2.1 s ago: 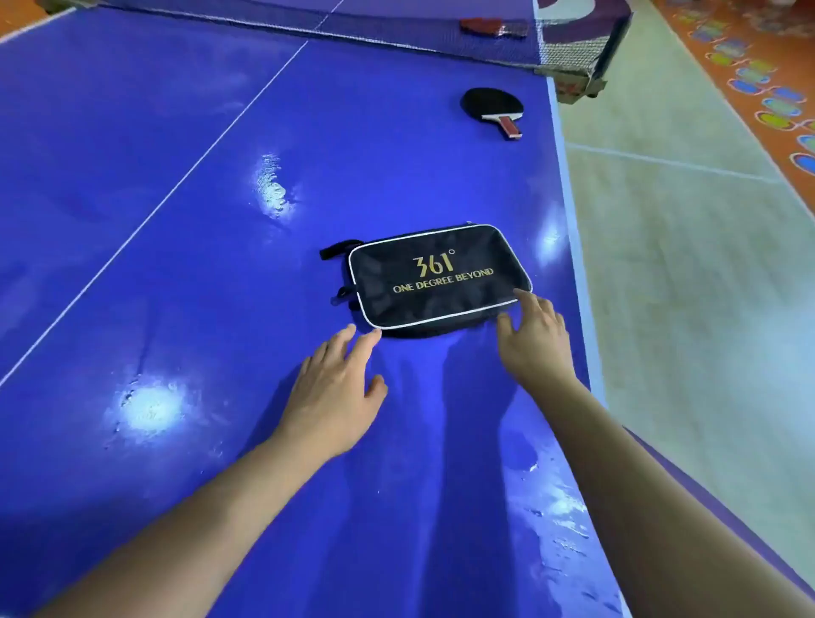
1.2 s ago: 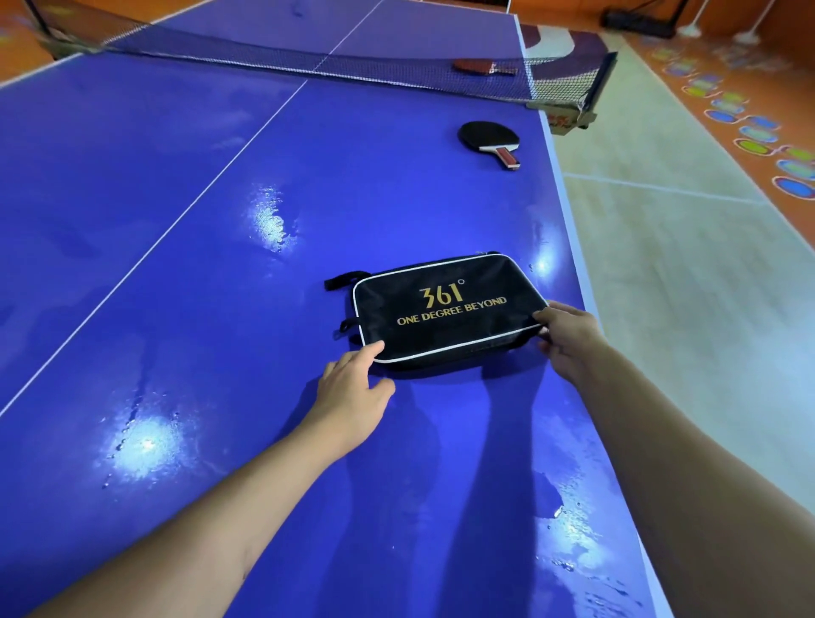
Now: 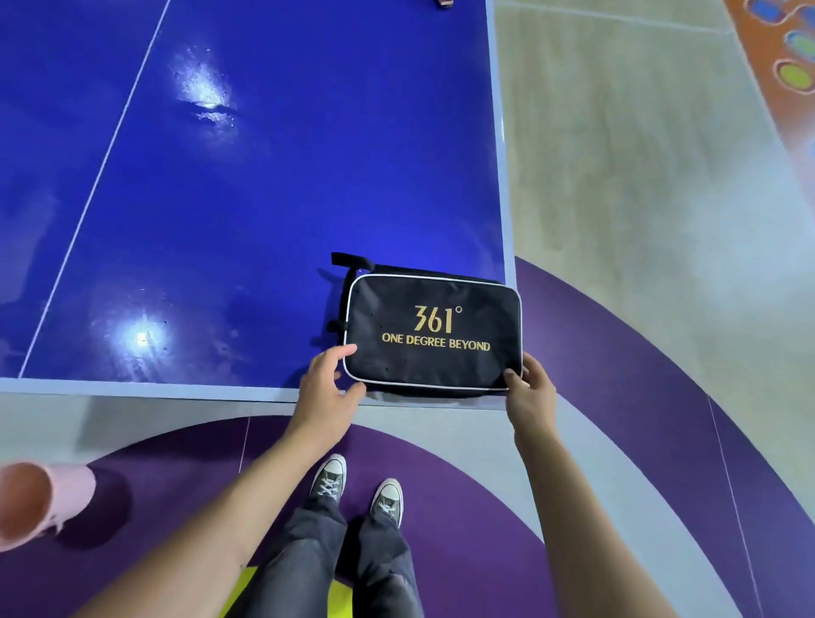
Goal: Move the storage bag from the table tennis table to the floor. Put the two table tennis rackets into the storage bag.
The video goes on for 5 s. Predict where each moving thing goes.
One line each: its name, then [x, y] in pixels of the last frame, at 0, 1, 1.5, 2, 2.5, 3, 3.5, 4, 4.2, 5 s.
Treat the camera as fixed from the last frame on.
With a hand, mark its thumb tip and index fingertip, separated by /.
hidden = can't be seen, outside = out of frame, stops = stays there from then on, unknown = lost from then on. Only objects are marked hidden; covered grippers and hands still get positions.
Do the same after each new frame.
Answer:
black-faced table tennis racket: [444, 4] [444, 4] [444, 4] [444, 4] [444, 4] [444, 4] [444, 4] outside outside outside
left hand: [359, 384]/[359, 348] [416, 424]/[429, 387] [540, 389]/[546, 355] [624, 309]/[608, 291] [623, 135]/[605, 129] [589, 55]/[579, 52] outside outside [463, 7]/outside outside
right hand: [509, 374]/[506, 354] [456, 422]/[469, 380] [595, 391]/[605, 347] [670, 290]/[670, 254] [665, 125]/[659, 95] [629, 17]/[617, 1] outside outside outside outside

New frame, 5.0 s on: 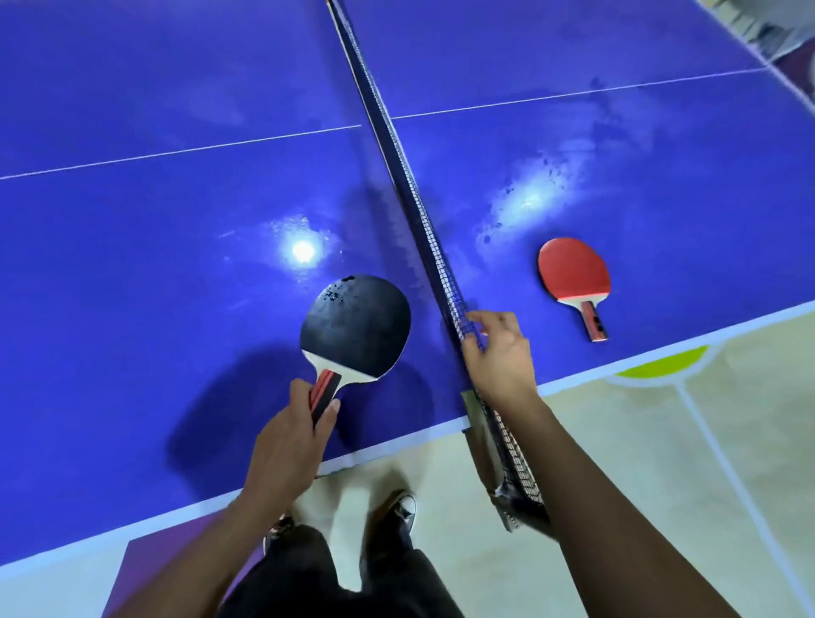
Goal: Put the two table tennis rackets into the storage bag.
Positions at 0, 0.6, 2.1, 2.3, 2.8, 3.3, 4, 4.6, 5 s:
black-faced table tennis racket: [352, 339] [463, 293] outside outside outside outside outside outside hidden
red-faced table tennis racket: [576, 278] [574, 280] [246, 328] [111, 365] outside outside outside outside outside
left hand: [333, 403]/[311, 410] [443, 353]/[417, 357] outside outside outside outside outside outside outside
right hand: [469, 338]/[467, 320] [590, 334]/[604, 327] [227, 423]/[252, 405] [75, 470]/[108, 448] outside outside outside outside outside

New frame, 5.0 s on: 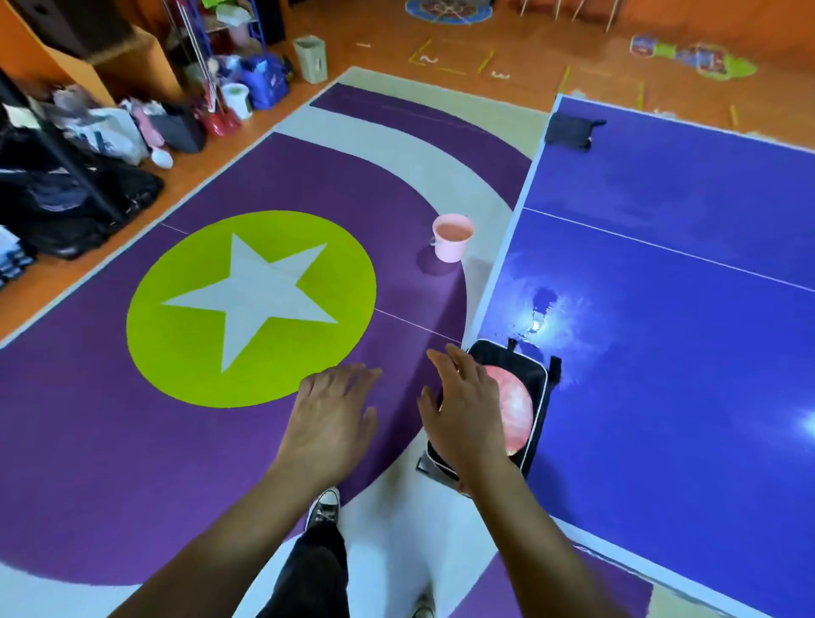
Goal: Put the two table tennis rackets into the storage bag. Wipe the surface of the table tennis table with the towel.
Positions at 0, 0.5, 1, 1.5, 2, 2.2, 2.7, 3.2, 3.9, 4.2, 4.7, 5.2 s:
dark gray towel: [569, 131] [569, 131] [569, 131] [569, 131] [569, 131] [569, 131] [569, 131] [569, 131] [569, 131] [569, 131] [570, 131] [558, 148]
left hand: [367, 412]/[371, 381] [299, 230]/[309, 219] [334, 138]/[341, 138] [353, 69]/[357, 74] [377, 21]/[381, 27] [397, 17]/[403, 21] outside outside [601, 16]/[606, 31] [613, 45]/[616, 61] [619, 97]/[616, 110] [604, 147]/[603, 161]
right hand: [429, 392]/[434, 357] [343, 243]/[354, 223] [374, 154]/[384, 147] [391, 83]/[398, 82] [405, 36]/[413, 41] [422, 41]/[429, 39] [469, 17]/[476, 15] [524, 10]/[533, 11] [599, 45]/[609, 51] [595, 74]/[602, 83] [588, 114]/[581, 125] [578, 141]/[571, 146]

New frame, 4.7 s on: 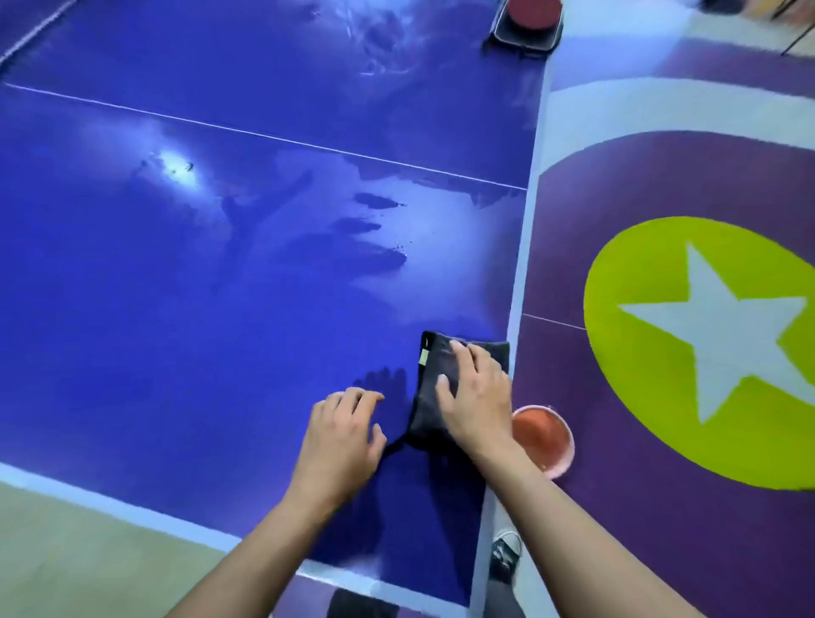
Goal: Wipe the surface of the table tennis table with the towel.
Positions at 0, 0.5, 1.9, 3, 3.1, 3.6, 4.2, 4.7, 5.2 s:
dark gray towel: [458, 391] [462, 398] [490, 325] [434, 542] [408, 523] [443, 360] [486, 211] [471, 208] [428, 319]
left hand: [373, 428]/[375, 409] [395, 341]/[397, 319] [413, 283]/[418, 263] [292, 525]/[304, 494] [297, 495]/[306, 472] [350, 337]/[354, 314] [361, 324]/[363, 300] [359, 319]/[363, 298] [355, 321]/[359, 299]
right hand: [443, 379]/[456, 349] [436, 376]/[457, 342] [465, 316]/[483, 288] [390, 541]/[419, 498] [366, 527]/[385, 482] [413, 345]/[432, 316] [464, 200]/[476, 180] [448, 203]/[457, 181] [399, 317]/[413, 288]

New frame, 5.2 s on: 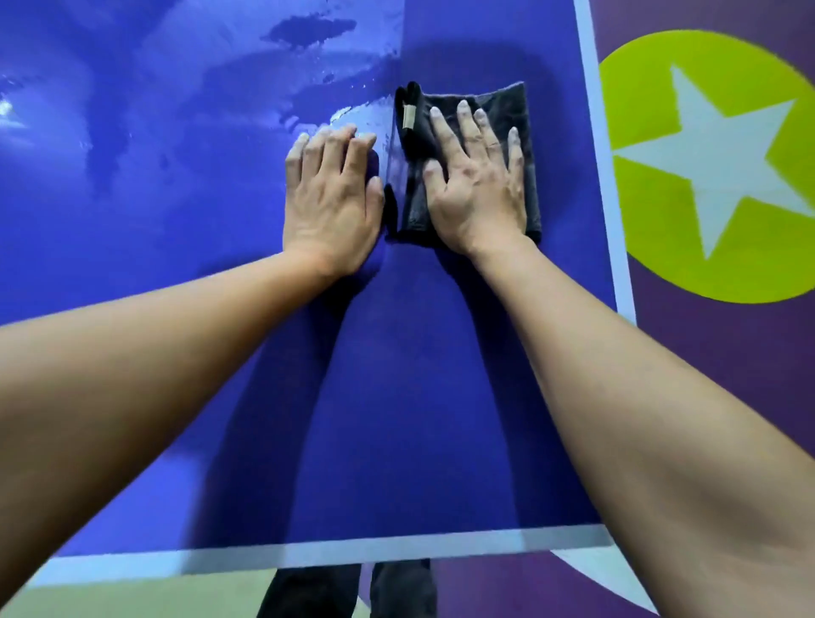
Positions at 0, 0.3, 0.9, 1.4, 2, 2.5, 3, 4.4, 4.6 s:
dark gray towel: [469, 166] [466, 291] [424, 496] [384, 290] [405, 75] outside outside [211, 437] [199, 312]
left hand: [369, 181]/[361, 149] [353, 297]/[346, 250] [288, 555]/[292, 497] [226, 284]/[236, 254] [213, 75]/[217, 47] [214, 71]/[216, 40] [206, 64]/[210, 45] [38, 430]/[66, 383] [32, 302]/[65, 261]
right hand: [434, 163]/[442, 112] [429, 288]/[442, 231] [380, 482]/[401, 418] [345, 273]/[365, 217] [371, 52]/[388, 10] outside outside [157, 435]/[134, 374] [144, 309]/[133, 249]

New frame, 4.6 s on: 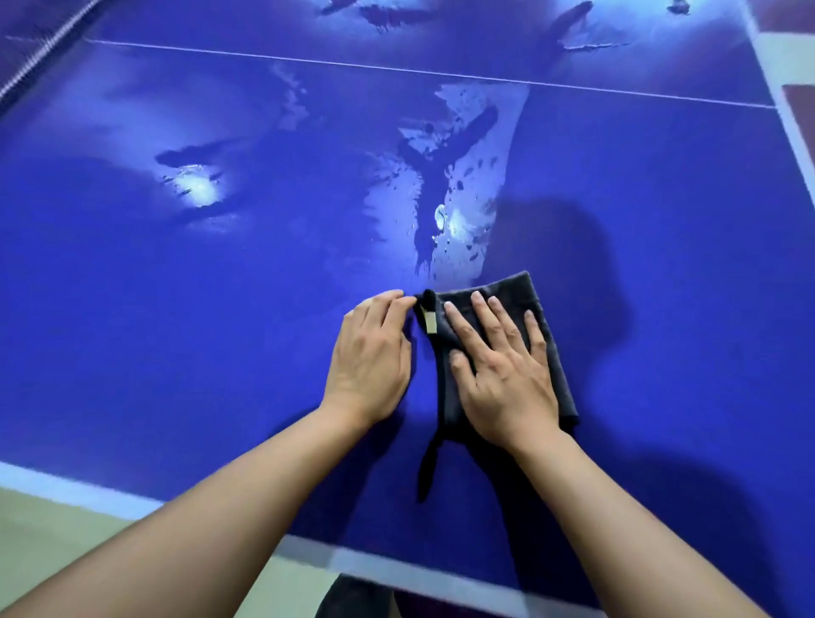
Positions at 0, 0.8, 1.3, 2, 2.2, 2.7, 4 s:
dark gray towel: [500, 362] [536, 98] [462, 182] [415, 527] [425, 516] [487, 244] [751, 144]
left hand: [395, 332]/[405, 305] [406, 217]/[407, 188] [386, 207]/[393, 201] [318, 509]/[329, 453] [326, 506]/[335, 452] [391, 283]/[390, 263] [478, 207]/[481, 184]
right hand: [459, 352]/[454, 305] [512, 90]/[518, 71] [431, 185]/[423, 157] [371, 528]/[371, 465] [382, 512]/[386, 449] [458, 227]/[469, 192] [729, 125]/[753, 110]

